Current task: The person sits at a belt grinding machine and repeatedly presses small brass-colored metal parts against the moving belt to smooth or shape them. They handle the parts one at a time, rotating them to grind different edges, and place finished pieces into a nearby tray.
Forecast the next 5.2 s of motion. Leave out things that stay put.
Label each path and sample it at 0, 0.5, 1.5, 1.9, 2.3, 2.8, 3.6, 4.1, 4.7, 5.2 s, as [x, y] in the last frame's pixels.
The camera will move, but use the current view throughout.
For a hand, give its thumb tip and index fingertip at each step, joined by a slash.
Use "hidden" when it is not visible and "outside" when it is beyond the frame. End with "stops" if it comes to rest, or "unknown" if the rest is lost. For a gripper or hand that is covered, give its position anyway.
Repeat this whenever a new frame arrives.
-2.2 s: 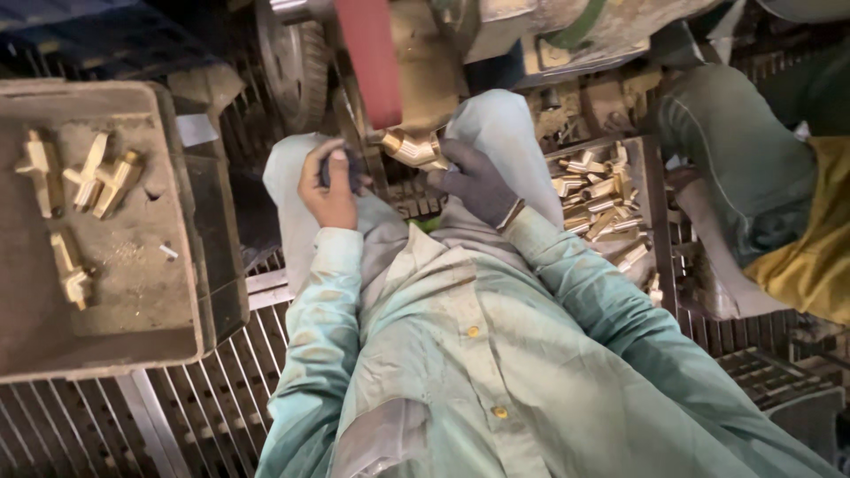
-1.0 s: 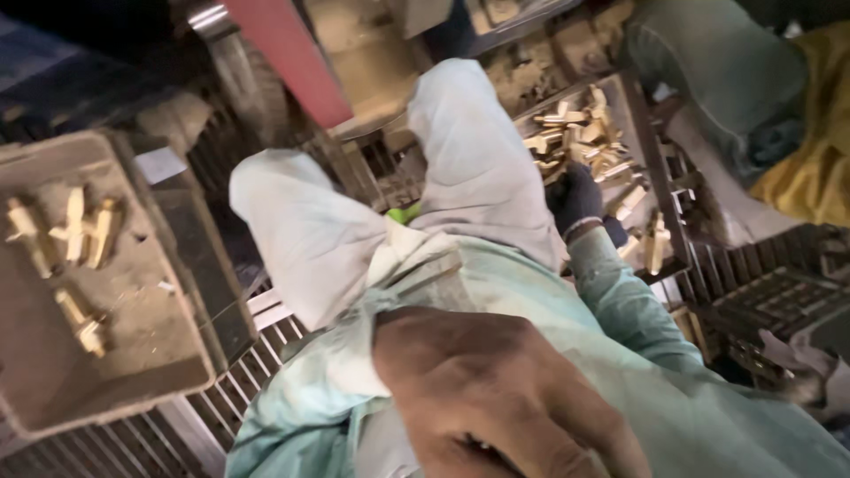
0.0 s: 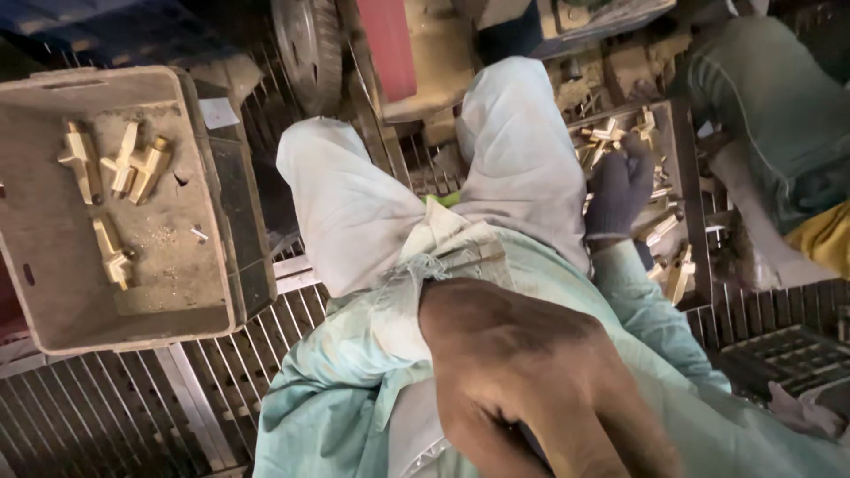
brass valve fitting: [150, 170] [150, 170] [150, 170] [150, 170] [150, 170] [150, 170] [150, 170] [150, 170] [185, 166] [209, 202]
small dark blue cloth pad: [529, 439] hidden hidden hidden hidden hidden [261, 241] [169, 204] [182, 213] [193, 221]
left hand: [546, 463]/outside [513, 462]/outside [237, 459]/[359, 454] outside outside outside [279, 226]/[269, 216] [183, 195]/[154, 184] [198, 181]/[173, 172] [224, 204]/[206, 200]
right hand: [610, 155]/[620, 138] [506, 157]/[509, 133] [606, 149]/[603, 128] [683, 167]/[680, 143] [723, 170]/[717, 148] [713, 189]/[701, 171] [469, 162]/[465, 149] [470, 145]/[466, 134] [491, 122]/[486, 109] [484, 131]/[479, 118]

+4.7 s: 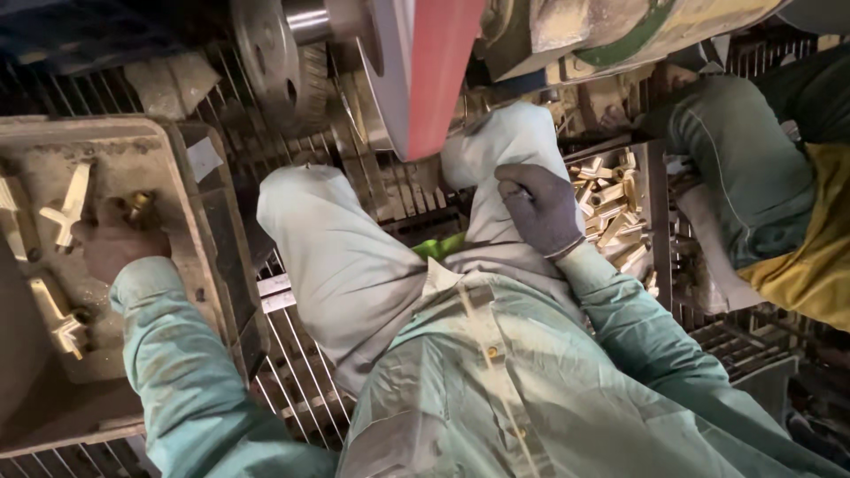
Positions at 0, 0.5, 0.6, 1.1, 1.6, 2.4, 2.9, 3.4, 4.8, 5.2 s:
brass valve fitting: [138, 207] [170, 247] [157, 258] [188, 298] [441, 239] [453, 225] [421, 242] [415, 227] [409, 182] [412, 189]
small dark blue cloth pad: [137, 260] [150, 267] [153, 269] [182, 322] [408, 257] [308, 273] [375, 228] [369, 218] hidden hidden
left hand: [153, 219]/[120, 209] [186, 243]/[163, 239] [174, 252]/[148, 246] [168, 305]/[150, 280] [412, 235]/[412, 216] [330, 270]/[306, 245] [397, 216]/[389, 202] [398, 215]/[388, 193] [375, 151]/[389, 165] [375, 149]/[386, 158]
right hand: [507, 188]/[501, 173] [500, 198]/[495, 183] [494, 199]/[490, 186] [463, 234]/[455, 214] [466, 247]/[456, 218] [488, 228]/[471, 206] [456, 251]/[441, 226] [440, 220]/[431, 195] [434, 200]/[416, 180] [425, 215]/[414, 188]

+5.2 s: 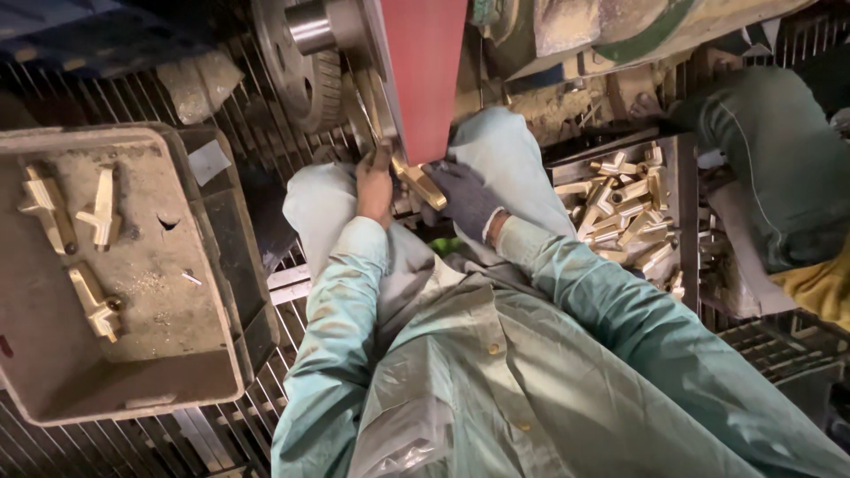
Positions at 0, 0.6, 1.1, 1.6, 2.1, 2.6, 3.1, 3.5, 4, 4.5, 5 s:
brass valve fitting: [418, 181] [418, 192] [446, 210] [441, 194] [448, 194] [428, 168] [430, 178] [420, 178] [406, 176] [426, 188] [437, 178]
small dark blue cloth pad: hidden [368, 174] [404, 227] [418, 222] [417, 219] [407, 195] hidden hidden hidden hidden hidden
left hand: [384, 140]/[396, 148] [382, 168]/[380, 149] [437, 232]/[409, 193] [440, 223]/[422, 186] [443, 220]/[432, 192] [427, 189]/[416, 168] [424, 181]/[427, 171] [407, 173]/[421, 175] [404, 174]/[409, 172] [414, 182]/[425, 181] [425, 191]/[426, 176]
right hand: [432, 206]/[421, 180] [435, 200]/[417, 186] [459, 239]/[445, 186] [451, 235]/[442, 184] [466, 193]/[457, 168] [446, 165]/[436, 132] [439, 148]/[433, 126] [432, 134]/[425, 133] [425, 140]/[417, 125] [436, 141]/[425, 136] [454, 157]/[441, 130]

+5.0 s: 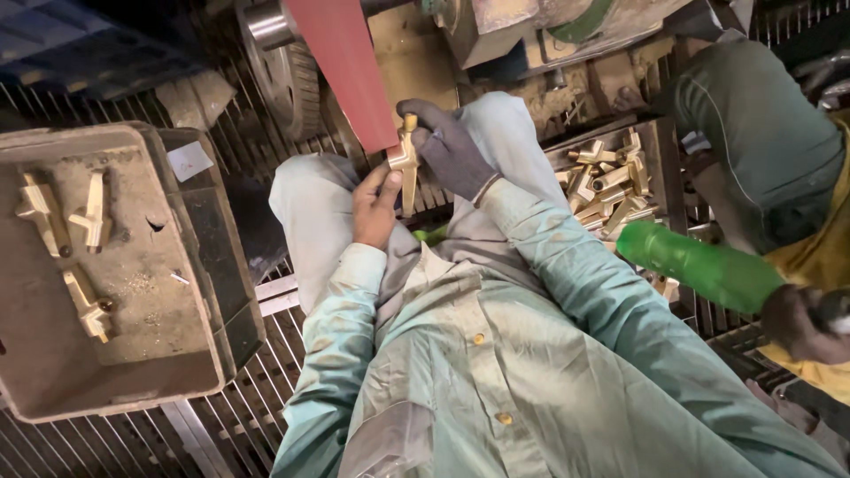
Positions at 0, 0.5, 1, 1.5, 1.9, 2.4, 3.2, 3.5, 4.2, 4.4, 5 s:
brass valve fitting: [406, 159] [401, 171] [393, 173] [400, 163] [404, 190] [400, 193] [402, 193] [396, 201] [396, 208] [401, 188] [396, 165]
small dark blue cloth pad: hidden hidden hidden hidden hidden [358, 224] [298, 243] [300, 240] [347, 194] [337, 190] [341, 173]
left hand: [397, 174]/[399, 161] [389, 170]/[402, 172] [383, 164]/[397, 168] [388, 170]/[397, 170] [379, 206]/[387, 193] [383, 217]/[380, 199] [317, 231]/[299, 219] [317, 234]/[292, 214] [364, 183]/[367, 184] [357, 175]/[362, 178] [353, 161]/[355, 164]
right hand: [418, 135]/[404, 111] [410, 122]/[404, 124] [407, 121]/[399, 132] [408, 122]/[398, 114] [433, 157]/[419, 146] [438, 166]/[425, 182] [419, 214]/[415, 221] [408, 231]/[406, 231] [422, 232]/[417, 210] [434, 207]/[423, 176] [426, 170]/[421, 142]

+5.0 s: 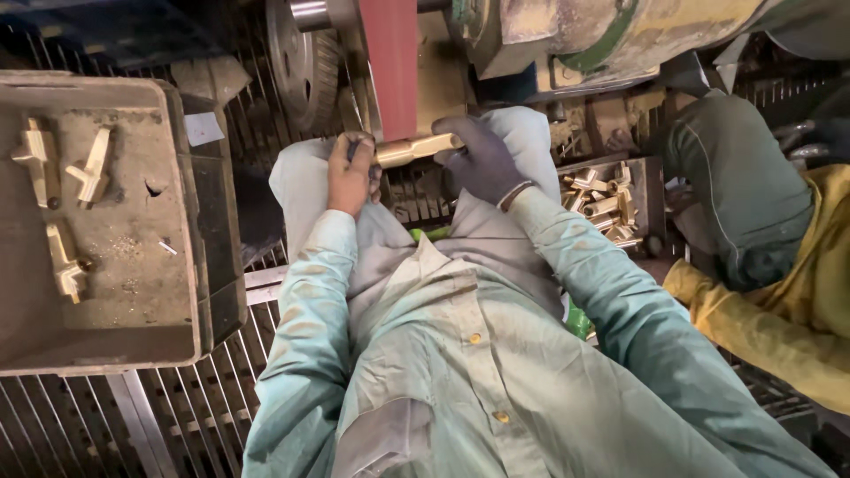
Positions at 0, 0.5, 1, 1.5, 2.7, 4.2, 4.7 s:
small dark blue cloth pad: [355, 151] hidden hidden hidden [382, 156] hidden hidden
left hand: [369, 141]/[370, 145] [367, 138]/[369, 140] [370, 138]/[370, 140] [365, 131]/[364, 132] [364, 132]/[372, 118] stops
right hand: [441, 158]/[441, 129] [436, 145]/[439, 131] [436, 131]/[442, 143] [438, 143]/[431, 130] [454, 164]/[457, 136] [454, 167]/[450, 161] [449, 146]/[446, 144]

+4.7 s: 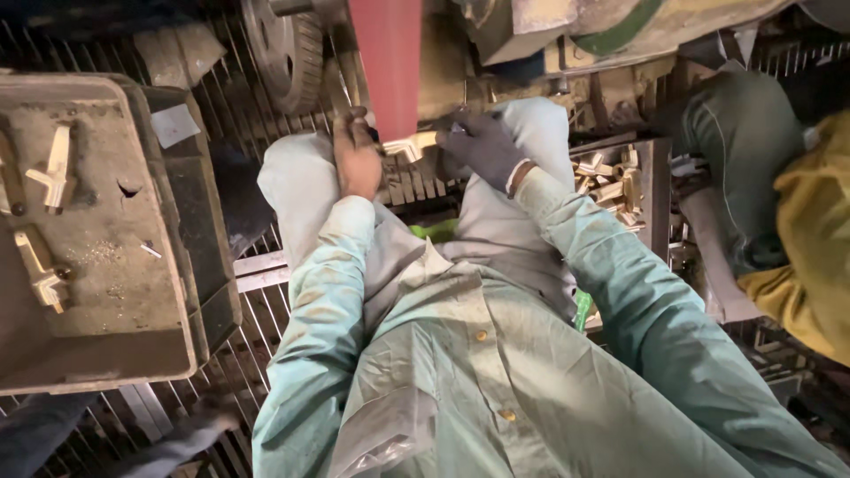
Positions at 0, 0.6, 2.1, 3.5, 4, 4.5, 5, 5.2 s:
brass valve fitting: [410, 143] [417, 151] [420, 143] [418, 173] [415, 168] [414, 153] [417, 145] [417, 144]
small dark blue cloth pad: hidden [370, 146] hidden [281, 194] [340, 184] [369, 178] [368, 167] [372, 166]
left hand: [359, 124]/[364, 114] [351, 129]/[354, 119] [351, 124]/[359, 114] [308, 173]/[293, 167] [349, 187]/[339, 166] [358, 159]/[370, 161] [376, 163]/[378, 161] [380, 159]/[381, 159]
right hand: [447, 141]/[444, 139] [441, 155]/[439, 136] [440, 147]/[444, 133] [449, 179]/[448, 150] [443, 175]/[445, 148] [437, 166]/[439, 137] [441, 154]/[441, 132] [443, 149]/[444, 130]

